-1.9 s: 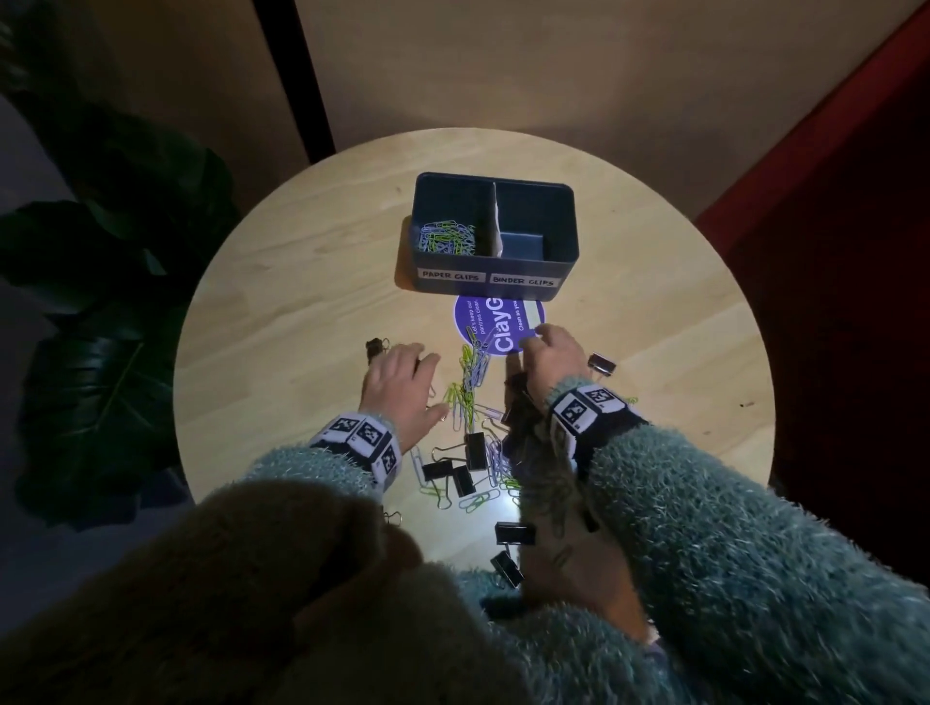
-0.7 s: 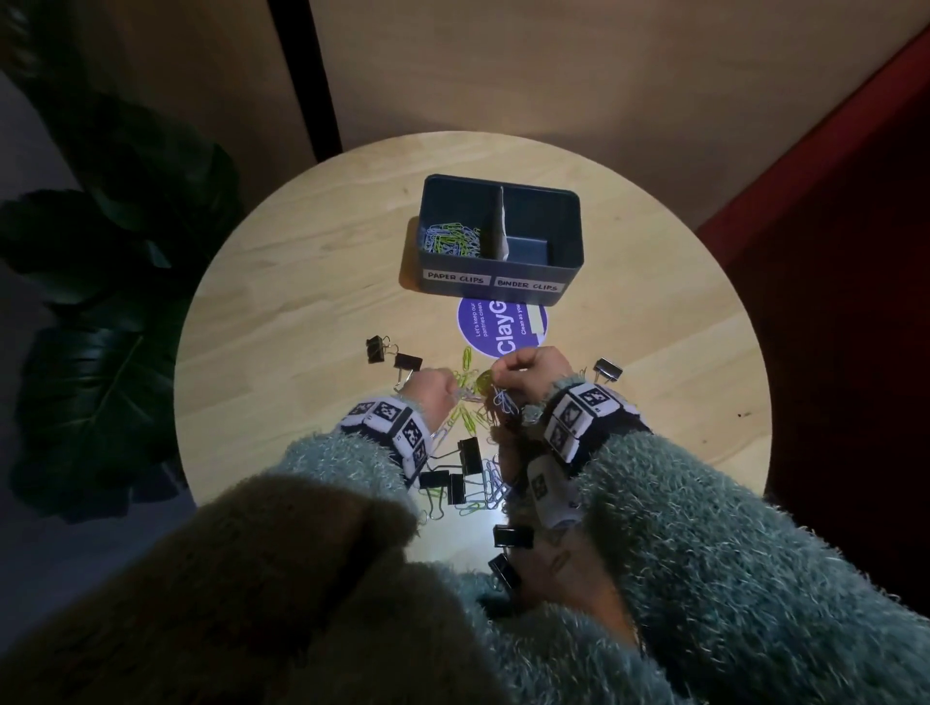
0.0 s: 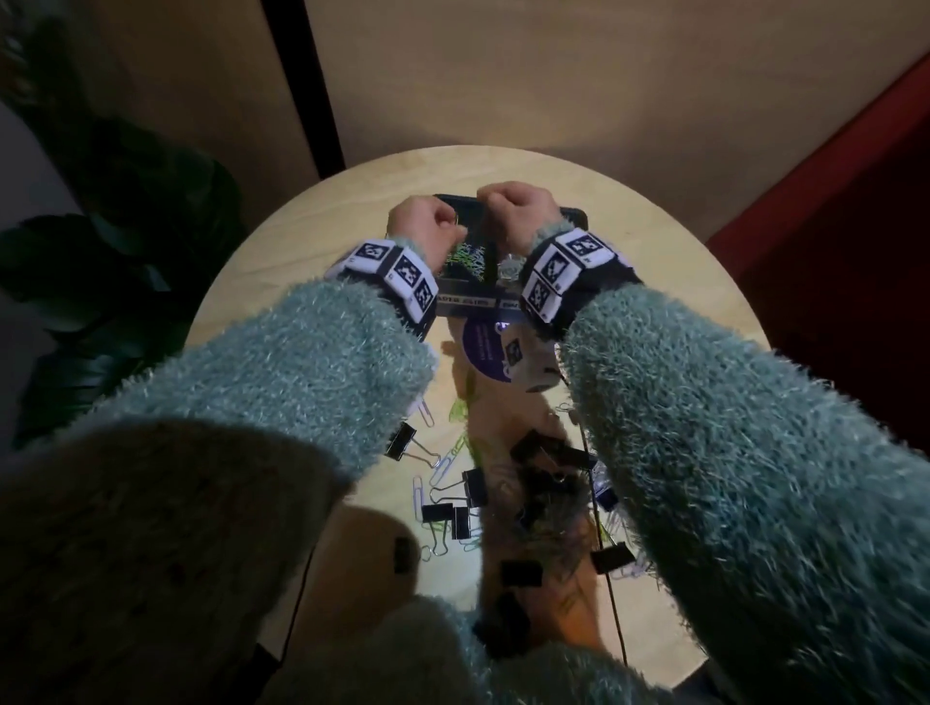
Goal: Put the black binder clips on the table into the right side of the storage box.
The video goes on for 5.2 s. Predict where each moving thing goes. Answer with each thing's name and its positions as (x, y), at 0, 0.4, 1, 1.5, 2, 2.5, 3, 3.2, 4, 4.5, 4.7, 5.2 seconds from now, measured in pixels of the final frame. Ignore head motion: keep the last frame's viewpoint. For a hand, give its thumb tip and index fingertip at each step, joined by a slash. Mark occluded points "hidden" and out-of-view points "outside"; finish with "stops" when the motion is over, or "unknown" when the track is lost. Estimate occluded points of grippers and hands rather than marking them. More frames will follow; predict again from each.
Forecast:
shiny black binder clip: (418, 396) (418, 396) (418, 396) (418, 396) (418, 396) (418, 396) (418, 396) (418, 396) (418, 396) (418, 396) (421, 390) (418, 373)
black binder clip: (401, 440) (389, 435) (373, 428) (359, 423) stops
black binder clip: (437, 513) (437, 513) (437, 513) (437, 513) (437, 513) hidden hidden hidden (436, 415) (453, 385) (453, 385) (465, 397)
black binder clip: (461, 522) (461, 522) (461, 522) (461, 522) (461, 522) (461, 522) (422, 522) (406, 498) (420, 446) (429, 415) (432, 411) hidden
left hand: (461, 223)/(452, 213) (463, 359)/(469, 352) (412, 442)/(432, 425) (403, 472)/(445, 414) (410, 499)/(439, 458) (473, 551)/(478, 461) (443, 525)/(437, 482) (419, 496)/(423, 461) (413, 457)/(425, 425) (458, 475)/(464, 425) (459, 478)/(453, 415) (468, 432)/(449, 367)
right hand: (486, 198)/(473, 199) (476, 319)/(463, 319) (484, 450)/(490, 448) (536, 468)/(535, 440) (525, 492)/(523, 456) (532, 499)/(524, 469) (479, 503)/(470, 458) (481, 491)/(473, 454) (470, 505)/(474, 460) (486, 415)/(496, 380) (505, 419)/(540, 388) (530, 402)/(521, 372)

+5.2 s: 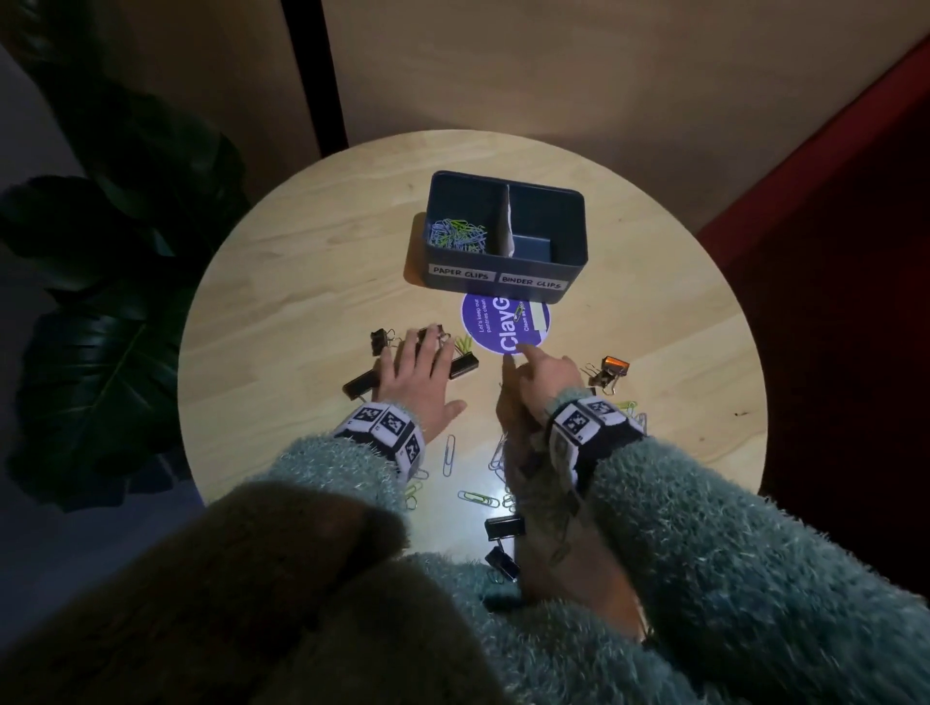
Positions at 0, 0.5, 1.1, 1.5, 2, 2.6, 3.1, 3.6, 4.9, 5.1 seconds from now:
black binder clip: hidden hidden hidden (425, 374) (407, 364) stops
bunch of colored paper clips: hidden hidden hidden hidden hidden (464, 456) (464, 456) (427, 478) (466, 463) (469, 459)
left hand: (466, 396)/(449, 335) (456, 379)/(452, 333) (507, 421)/(504, 389) (395, 410)/(425, 378) (384, 432)/(412, 380) (409, 433)/(463, 376) (367, 463)/(394, 439) (399, 508)/(393, 481) (459, 495)/(460, 419) (453, 476)/(459, 447)
right hand: (526, 370)/(517, 343) (505, 368)/(500, 347) (540, 391)/(541, 370) (482, 441)/(479, 406) (469, 443)/(467, 416) (525, 432)/(516, 403) (521, 439)/(513, 413) (436, 484)/(420, 459) (498, 508)/(493, 423) (490, 483)/(490, 433)

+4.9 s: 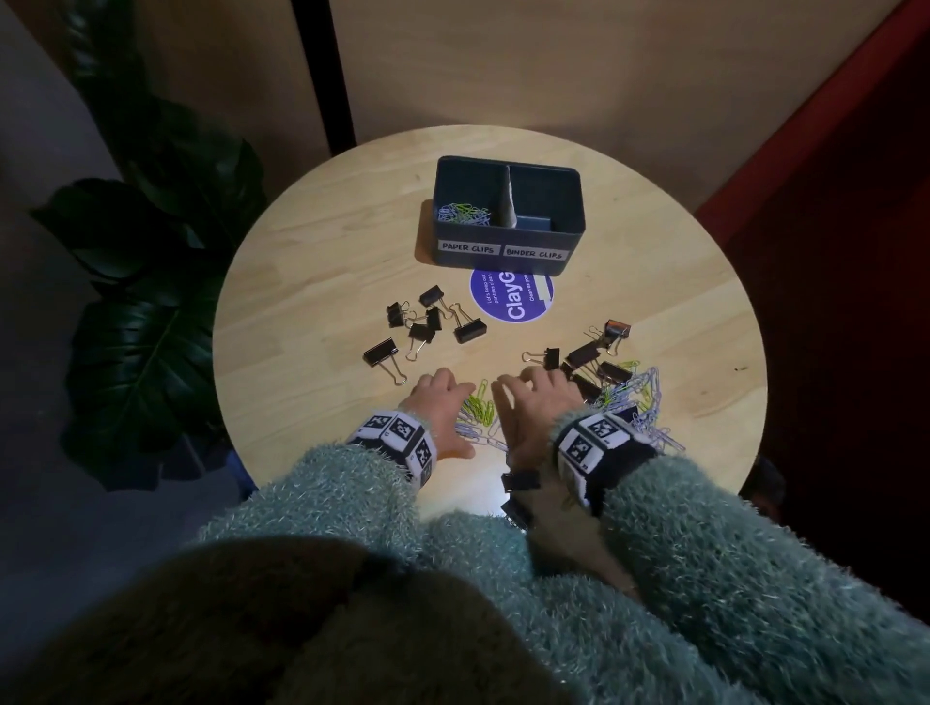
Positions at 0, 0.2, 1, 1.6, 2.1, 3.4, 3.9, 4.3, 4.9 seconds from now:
bunch of colored paper clips: (480, 416) (482, 412) (472, 396) (445, 394) (439, 363) hidden hidden hidden hidden
left hand: (475, 448)/(473, 381) (468, 432)/(473, 406) (458, 400)/(457, 392) (429, 390)/(432, 387) (436, 369)/(440, 370) (474, 330)/(484, 335) (444, 405)/(451, 379) (489, 429)/(503, 400) (565, 405)/(573, 355)
right hand: (512, 459)/(504, 384) (504, 437)/(501, 394) (488, 406)/(479, 389) (463, 417)/(453, 386) (465, 414)/(456, 392) (491, 323)/(490, 325) (530, 395)/(529, 379) (585, 388)/(575, 363) (598, 388)/(625, 367)

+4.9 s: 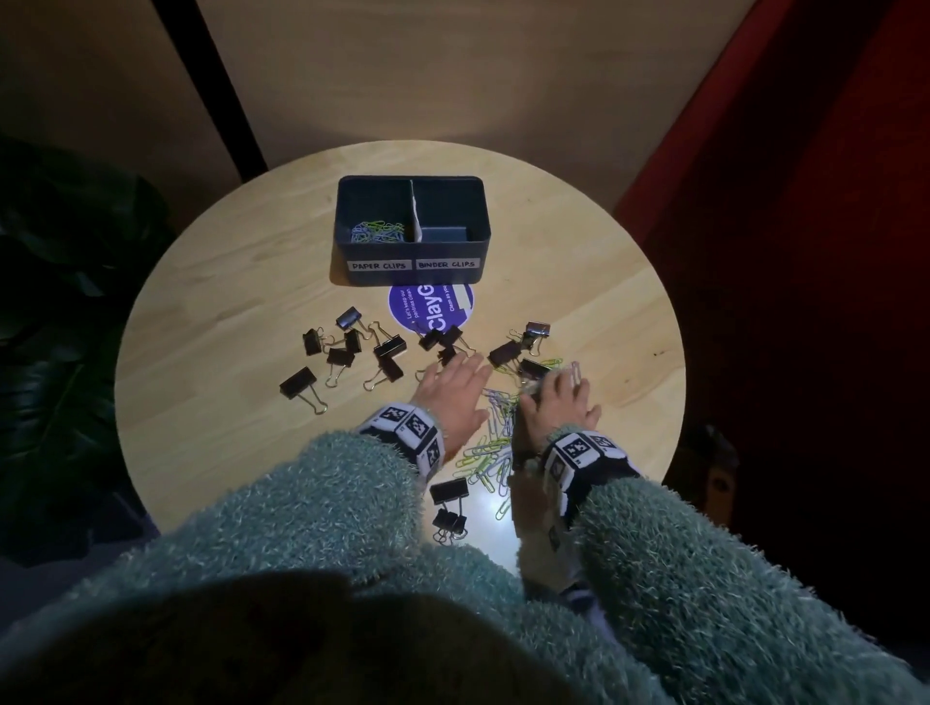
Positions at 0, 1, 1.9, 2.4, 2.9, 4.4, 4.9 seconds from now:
black binder clip: hidden hidden (546, 420) (522, 417) hidden (520, 436) (520, 436)
bunch of colored paper clips: hidden hidden (487, 426) (460, 423) (445, 427) (380, 219) hidden
left hand: (489, 412)/(493, 361) (500, 401)/(490, 380) (474, 446)/(470, 385) (453, 438)/(429, 397) (444, 440)/(425, 400) (359, 205)/(363, 208) (433, 393)/(451, 370)
right hand: (522, 390)/(549, 365) (518, 373)/(501, 346) (561, 385)/(571, 370) (521, 374)/(509, 372) (464, 454)/(446, 394) (389, 198)/(380, 194) (480, 345)/(467, 353)

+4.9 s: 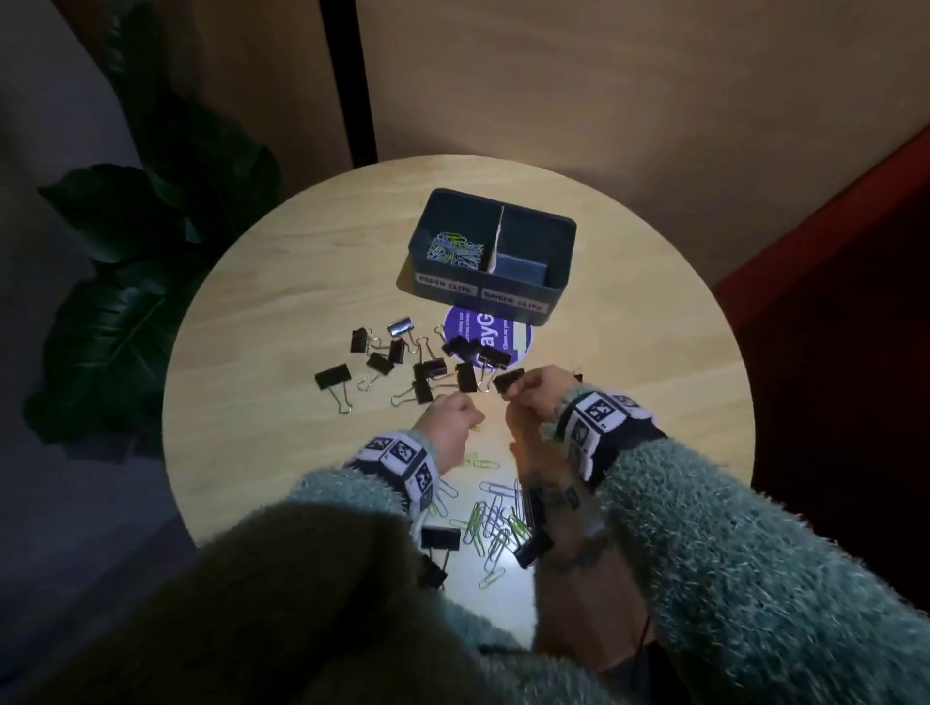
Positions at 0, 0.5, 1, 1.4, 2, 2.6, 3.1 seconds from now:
black binder clip: (440, 538) (440, 538) (440, 538) (416, 526) (411, 552) stops
black binder clip: (535, 506) (535, 506) (547, 488) (530, 493) (528, 494) (485, 492) (425, 434)
left hand: (458, 430)/(485, 411) (441, 516)/(442, 507) (432, 527)/(429, 524) (422, 526)/(416, 507) (453, 530)/(435, 512) (490, 508)/(489, 469) (434, 438)/(414, 405)
right hand: (521, 396)/(506, 399) (521, 458)/(523, 456) (546, 467)/(548, 455) (544, 467)/(541, 469) (529, 487)/(543, 475) (557, 475)/(537, 470) (529, 464)/(521, 444)

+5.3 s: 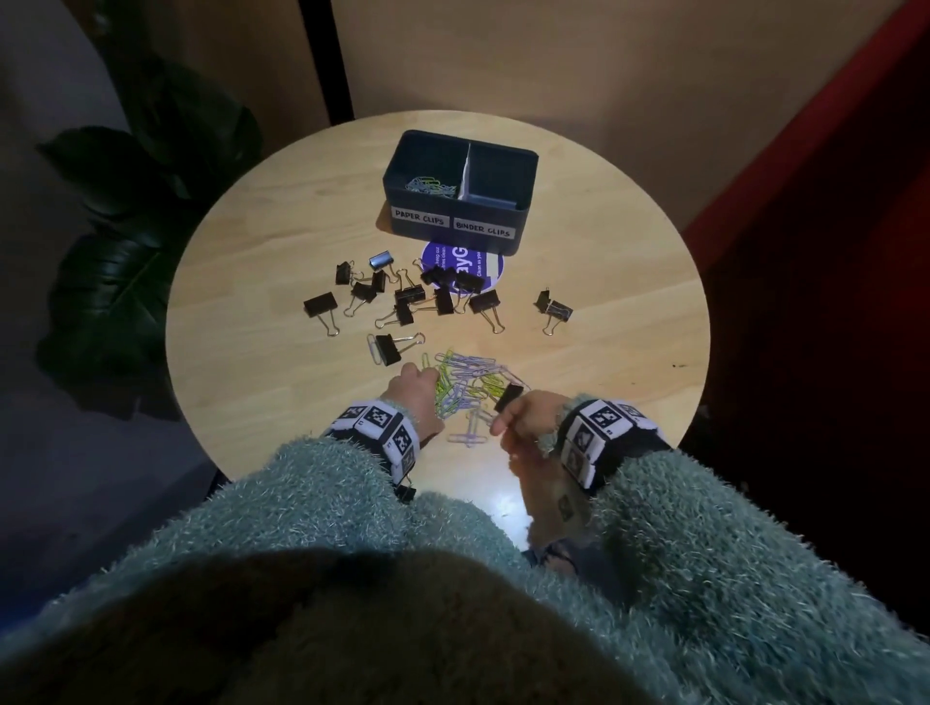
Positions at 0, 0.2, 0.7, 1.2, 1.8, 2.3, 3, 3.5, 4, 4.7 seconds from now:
black binder clip: (509, 398) (507, 395) (563, 374) stops
bunch of colored paper clips: (466, 385) (466, 385) (466, 385) (456, 369) (443, 351) (443, 297) (420, 111) hidden hidden hidden
left hand: (439, 423)/(433, 378) (441, 417)/(433, 372) (463, 439)/(437, 373) (450, 407)/(438, 356) (429, 381)/(434, 357) (436, 332)/(442, 330) (424, 151)/(415, 149) (428, 306)/(433, 302) (386, 398)/(415, 381) (442, 435)/(409, 374)
right hand: (512, 431)/(500, 438) (506, 395)/(512, 380) (559, 388)/(570, 357) (487, 386)/(481, 374) (453, 379)/(461, 358) (469, 333)/(468, 331) (436, 137)/(438, 155) (442, 280)/(444, 288) (473, 392)/(460, 372) (441, 435)/(466, 374)

